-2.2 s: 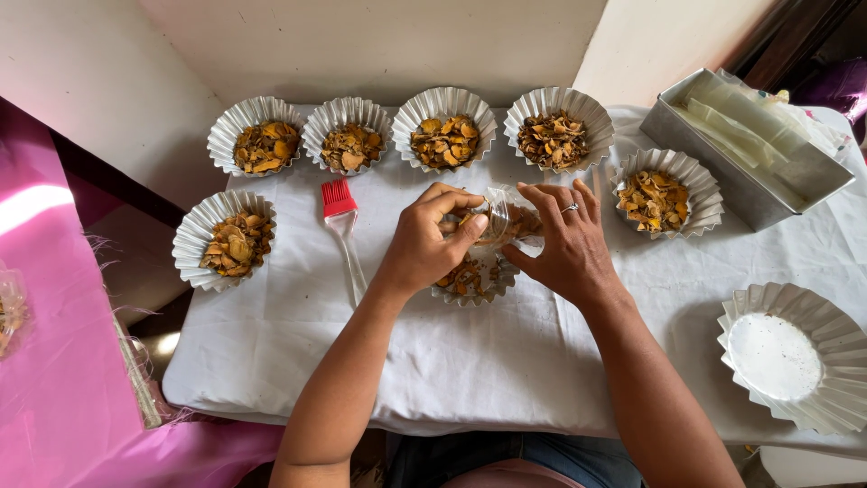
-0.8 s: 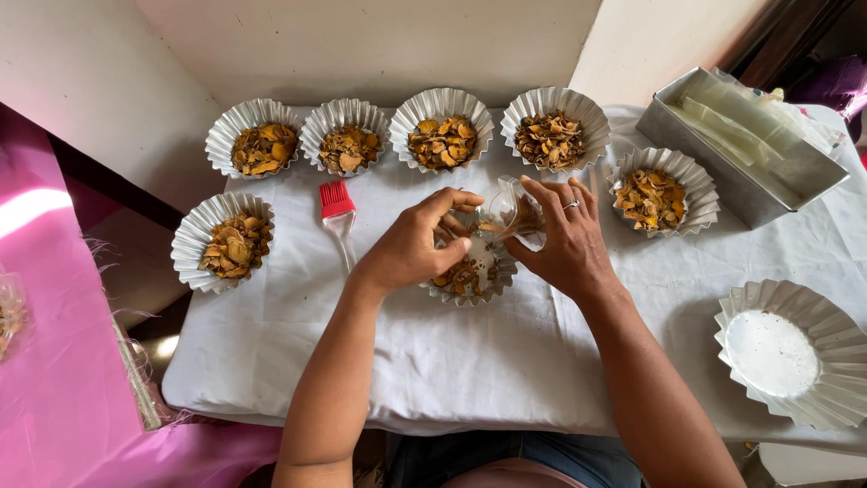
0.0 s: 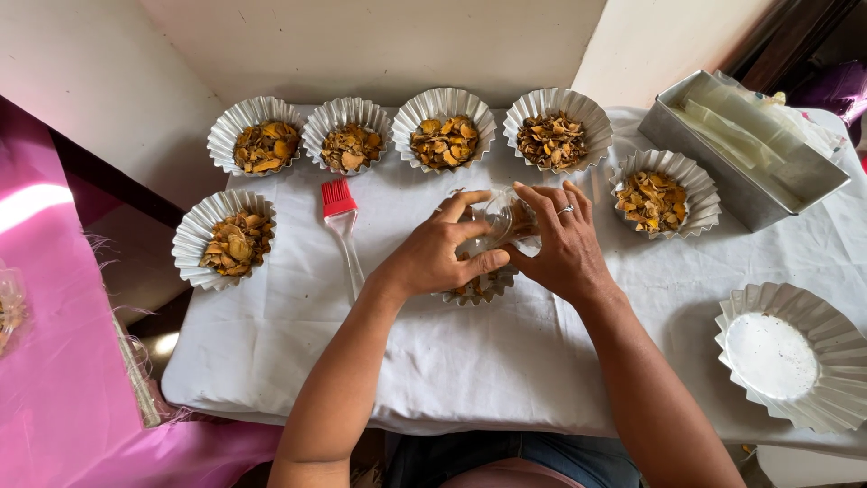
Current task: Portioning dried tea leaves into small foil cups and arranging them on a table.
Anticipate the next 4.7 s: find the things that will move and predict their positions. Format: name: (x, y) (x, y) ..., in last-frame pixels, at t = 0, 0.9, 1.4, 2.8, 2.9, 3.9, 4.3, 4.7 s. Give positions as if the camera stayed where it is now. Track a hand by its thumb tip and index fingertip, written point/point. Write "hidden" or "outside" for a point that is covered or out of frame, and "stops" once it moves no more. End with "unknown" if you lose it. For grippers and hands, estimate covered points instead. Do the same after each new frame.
small clear plastic pouch: (513, 220) (532, 203) (529, 204) (524, 212) (524, 212) (537, 196) stops
fluted foil cup: (470, 255) (489, 242) (484, 246) (487, 244) (487, 244) (478, 241) (475, 246) (475, 248)
portion of dried orange-brown tea pieces: (471, 287) (471, 287) (493, 261) (512, 213) (516, 209) (494, 260) (483, 258) (484, 255)
left hand: (507, 257)/(492, 243) (467, 234)/(472, 219) (473, 266)/(473, 256) (486, 212)/(508, 176) (480, 218)/(513, 177) (483, 258)/(484, 246) (476, 261)/(479, 242) (469, 264)/(470, 241)
right hand: (504, 245)/(518, 186) (518, 230)/(545, 170) (516, 230)/(539, 172) (514, 238)/(530, 177) (513, 237)/(531, 175) (525, 228)/(555, 168) (521, 230)/(549, 169) (521, 231)/(547, 170)

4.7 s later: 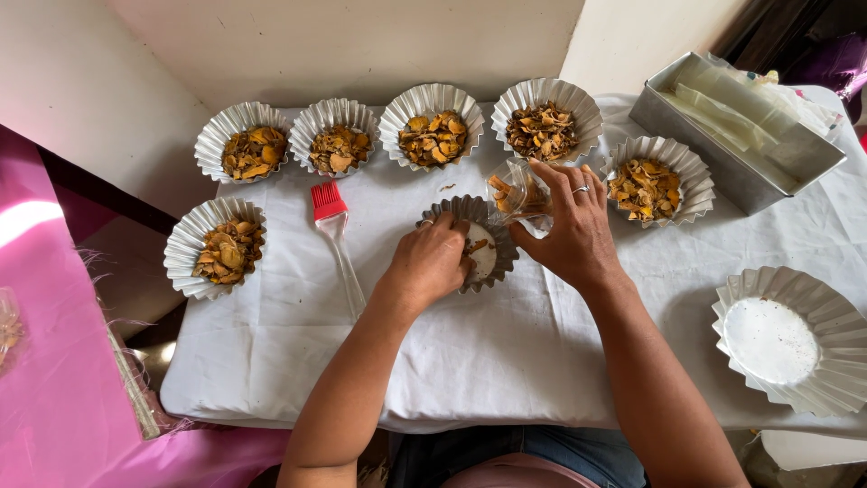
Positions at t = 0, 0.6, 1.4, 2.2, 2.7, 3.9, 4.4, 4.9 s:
portion of dried orange-brown tea pieces: (467, 253) (470, 254) (476, 203) (494, 205) (498, 205) (521, 200) stops
left hand: (461, 261)/(461, 237) (462, 259)/(464, 250) (484, 201)/(486, 183) (499, 229)/(494, 213) (494, 229)/(506, 214) (443, 250)/(455, 248) (463, 255)/(474, 252) (456, 235)/(459, 223)
right hand: (510, 225)/(533, 162) (505, 229)/(526, 166) (496, 236)/(514, 177) (497, 237)/(514, 180) (493, 239)/(517, 169) (506, 225)/(529, 159) stops

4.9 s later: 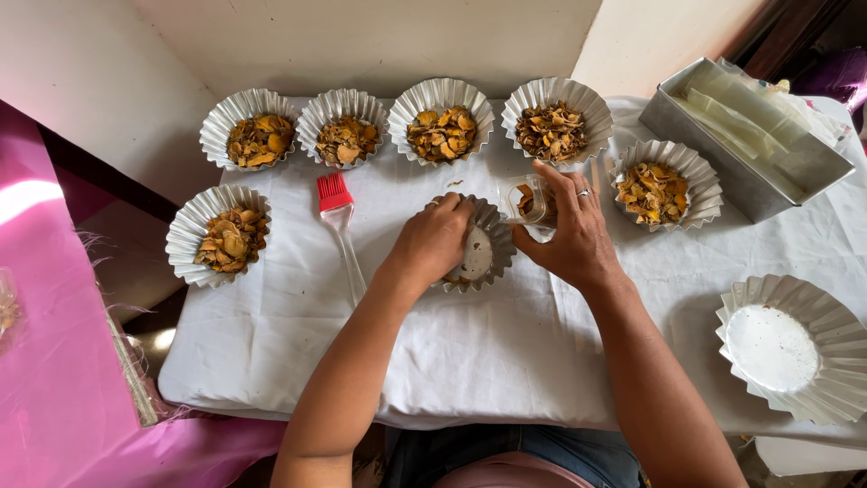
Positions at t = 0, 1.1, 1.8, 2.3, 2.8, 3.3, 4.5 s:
fluted foil cup: (466, 243) (462, 225) (455, 233) (459, 230) (461, 225) stops
left hand: (465, 231)/(467, 220) (480, 257)/(481, 240) (434, 250)/(442, 238) (437, 243)/(451, 231) (456, 239)/(459, 235) (469, 188)/(470, 182) (455, 237)/(466, 222)

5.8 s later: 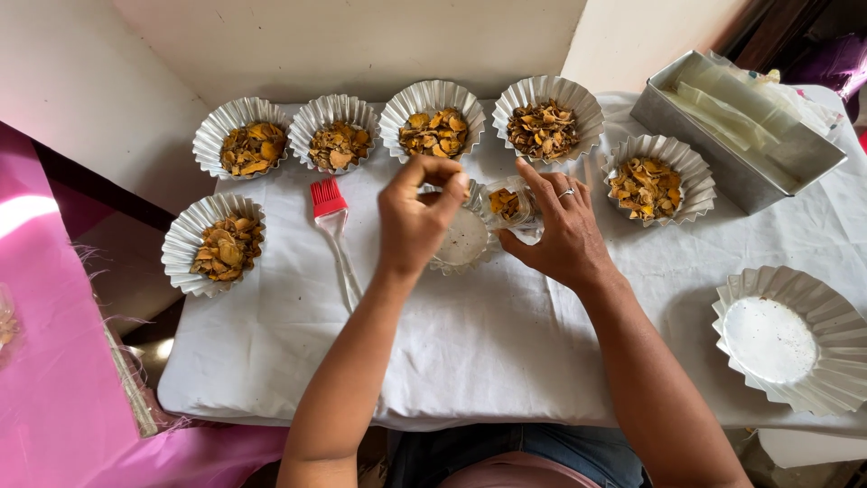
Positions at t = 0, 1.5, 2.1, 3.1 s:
small clear plastic pouch: (513, 206) (533, 224) (520, 246) (837, 316)
portion of dried orange-brown tea pieces: (508, 205) (533, 229) (520, 249) (837, 316)
left hand: (464, 181)/(462, 176) (512, 228)/(519, 197) (509, 219)/(507, 220) (410, 166)/(416, 162)
right hand: (502, 232)/(519, 161) (546, 187)/(533, 186) (520, 209)/(523, 211) outside/(851, 259)

